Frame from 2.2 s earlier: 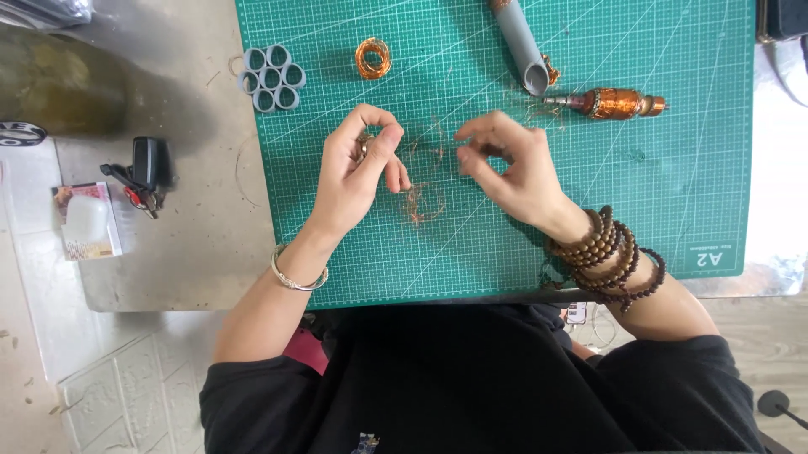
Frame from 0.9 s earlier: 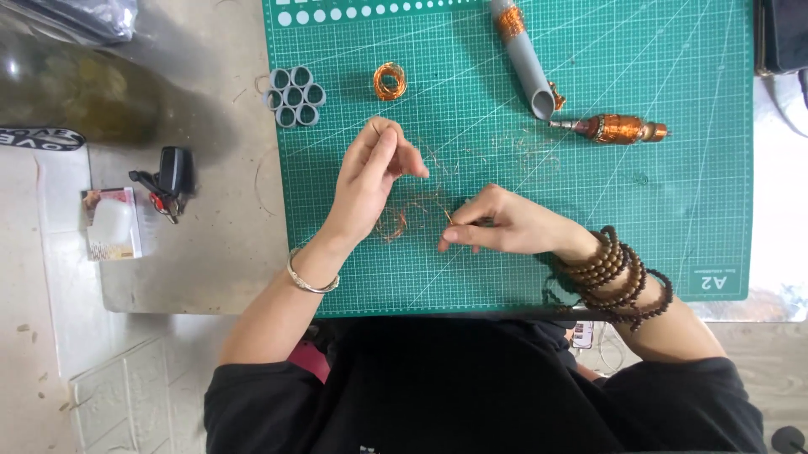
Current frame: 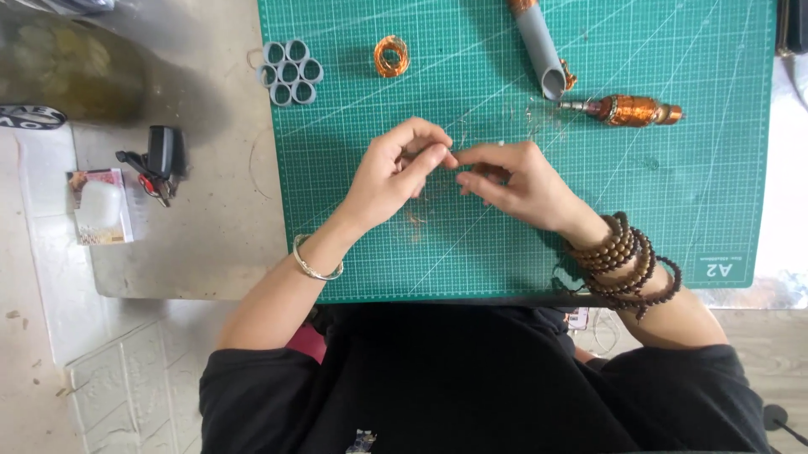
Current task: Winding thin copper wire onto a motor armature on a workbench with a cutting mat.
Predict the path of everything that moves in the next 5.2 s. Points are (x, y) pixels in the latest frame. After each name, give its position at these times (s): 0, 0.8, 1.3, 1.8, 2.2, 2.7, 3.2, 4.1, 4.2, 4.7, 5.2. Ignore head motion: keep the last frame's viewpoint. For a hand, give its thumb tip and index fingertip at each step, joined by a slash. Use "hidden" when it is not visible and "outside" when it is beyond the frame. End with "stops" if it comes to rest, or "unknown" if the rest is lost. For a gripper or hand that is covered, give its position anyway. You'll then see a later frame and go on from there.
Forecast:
loose thin copper wire: (423, 195) (437, 213) (456, 205) (457, 205) (451, 194) (461, 189) (445, 179) (464, 168) (465, 163) (458, 172) (461, 163)
left hand: (444, 154)/(452, 150) (445, 153)/(447, 127) (448, 160)/(456, 155) (433, 137)/(445, 135) (443, 145)/(452, 141) (438, 146)/(454, 143) (396, 110)/(415, 104) (473, 182)/(449, 147) (472, 183)/(447, 149) (457, 164)/(467, 160) (439, 156)/(446, 154)
right hand: (458, 183)/(444, 167) (452, 189)/(450, 169) (461, 160)/(460, 151) (459, 169)/(462, 152) (468, 165)/(465, 152) (465, 166)/(462, 168) (477, 186)/(476, 181) (497, 152)/(491, 144) (496, 153)/(489, 142) (488, 155)/(481, 144) (495, 153)/(493, 180)

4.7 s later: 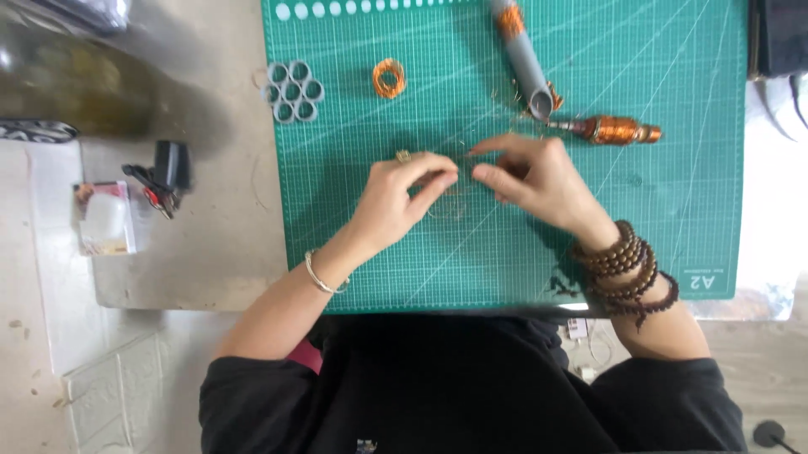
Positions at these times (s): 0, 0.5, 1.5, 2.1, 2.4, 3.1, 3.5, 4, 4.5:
loose thin copper wire: (451, 187) (454, 178) (446, 167) (432, 168) (435, 165) (421, 178) (419, 178) (423, 162) (432, 176)
left hand: (450, 179)/(459, 175) (432, 172)/(439, 170) (421, 148)/(432, 120) (418, 146)/(435, 134) (407, 140)/(417, 157) (395, 137)/(396, 166) (399, 139)/(398, 160) (399, 135)/(398, 159) (419, 150)/(418, 171)
right hand: (479, 170)/(472, 161) (485, 169)/(483, 194) (480, 166)/(455, 176) (505, 138)/(486, 146) (500, 141)/(488, 151) (485, 169)/(469, 170) (466, 187)/(457, 164) (480, 183)/(488, 182) (445, 197)/(443, 190)

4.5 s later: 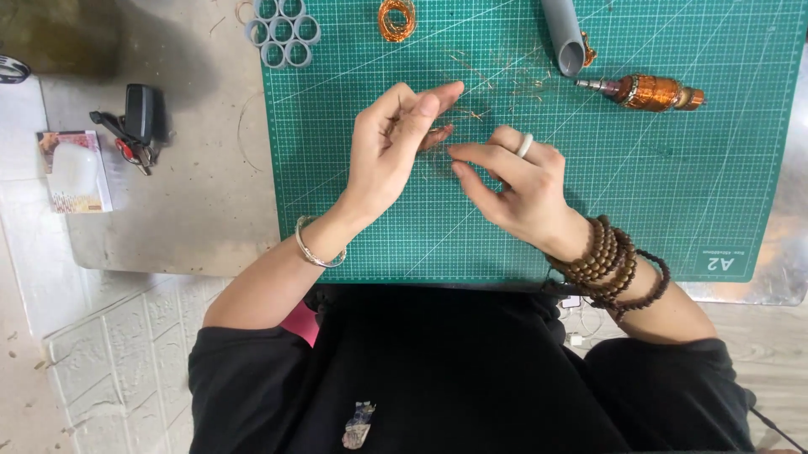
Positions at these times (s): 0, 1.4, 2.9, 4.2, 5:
loose thin copper wire: (444, 136) (454, 130) (466, 132) (471, 159) (460, 139)
left hand: (432, 104)/(428, 130) (427, 109)/(420, 137) (452, 128)/(464, 116) (460, 139)/(471, 94) (413, 94)/(425, 76)
right hand: (458, 161)/(455, 153) (438, 160)/(447, 153) (469, 176)/(468, 173) (459, 252)/(460, 255) (467, 255)/(452, 245)

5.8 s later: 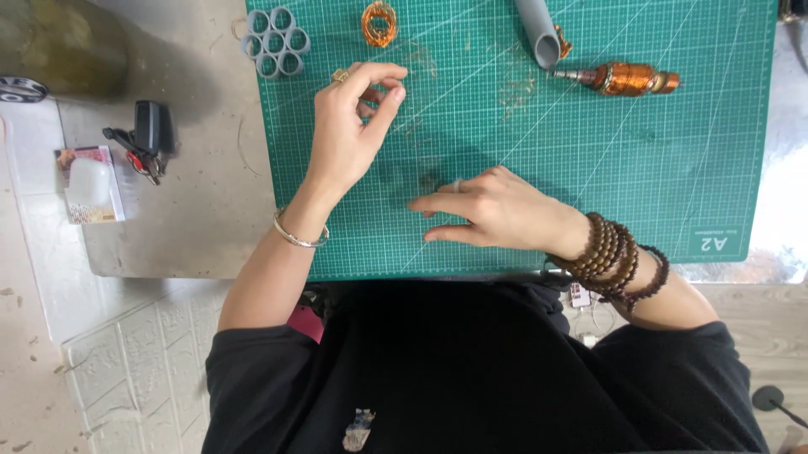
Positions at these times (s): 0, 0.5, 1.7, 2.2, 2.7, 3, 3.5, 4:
loose thin copper wire: (424, 132) (431, 125) (448, 121) (445, 101) (433, 99) (408, 95) (434, 65) (424, 109)
left hand: (400, 90)/(407, 79) (422, 130)/(442, 113) (457, 153)/(459, 151) (425, 112)/(428, 108) (414, 104)/(419, 93) (350, 66)/(358, 57) (432, 120)/(436, 101) (472, 160)/(492, 136)
right hand: (427, 239)/(413, 207) (466, 161)/(462, 160) (533, 106)/(522, 105) (563, 89)/(555, 89) (557, 91)/(546, 86) (567, 80)/(556, 73) (536, 101)/(524, 100) (512, 144)/(502, 143)

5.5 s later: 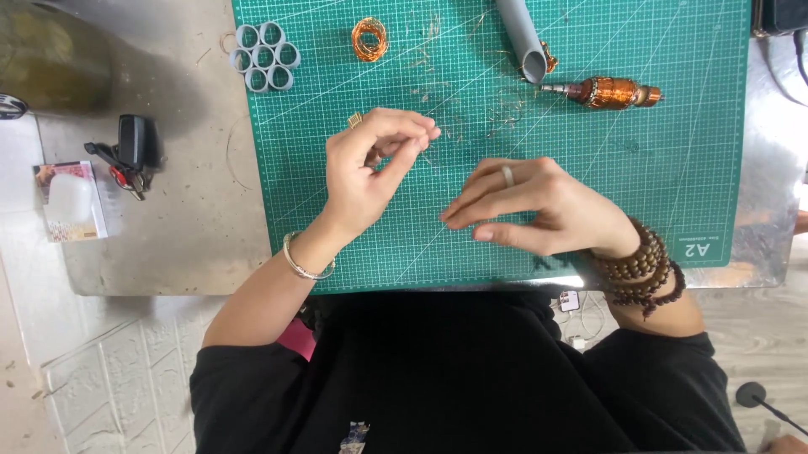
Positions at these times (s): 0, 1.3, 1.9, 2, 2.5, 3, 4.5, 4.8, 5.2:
loose thin copper wire: (439, 116) (450, 129) (442, 123) (441, 123) (433, 135) (436, 117) (435, 103) (449, 103) (439, 107)
left hand: (420, 134)/(428, 131) (445, 166)/(458, 155) (442, 159)/(458, 154) (438, 155)/(455, 151) (417, 133)/(432, 129) (412, 133)/(421, 134) (376, 104)/(383, 96) (350, 94)/(360, 86) (330, 92)/(349, 107)
right hand: (471, 226)/(451, 231) (514, 134)/(508, 128) (548, 135)/(544, 117) (553, 136)/(552, 120) (453, 207)/(459, 209) (490, 182)/(483, 163) (538, 113)/(540, 135) (530, 107)/(529, 117) (548, 96)/(531, 96)

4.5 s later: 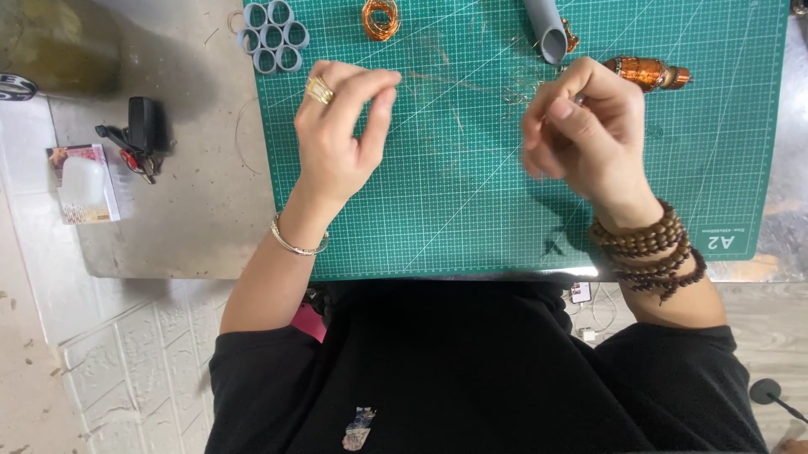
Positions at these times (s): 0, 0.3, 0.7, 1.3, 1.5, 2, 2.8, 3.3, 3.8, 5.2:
loose thin copper wire: (448, 86) (462, 85) (452, 89) (457, 107) (460, 105) (452, 108) (436, 99) (442, 96) (433, 92) (463, 96)
left hand: (386, 87)/(394, 78) (359, 76)/(369, 68) (338, 73)/(358, 89) (368, 97)/(399, 155) (404, 119)/(435, 142) (460, 171)/(463, 162) (390, 142)/(397, 145) (408, 154)/(415, 157) (418, 168)/(427, 167) (429, 157)/(435, 162)
right hand: (557, 96)/(558, 120) (549, 90)/(547, 101) (568, 78)/(550, 78) (543, 99)/(523, 106) (546, 99)/(525, 105) (532, 116)/(511, 107) (465, 156)/(475, 106) (491, 146)/(491, 143) (465, 146)/(460, 138) (550, 87)/(594, 63)

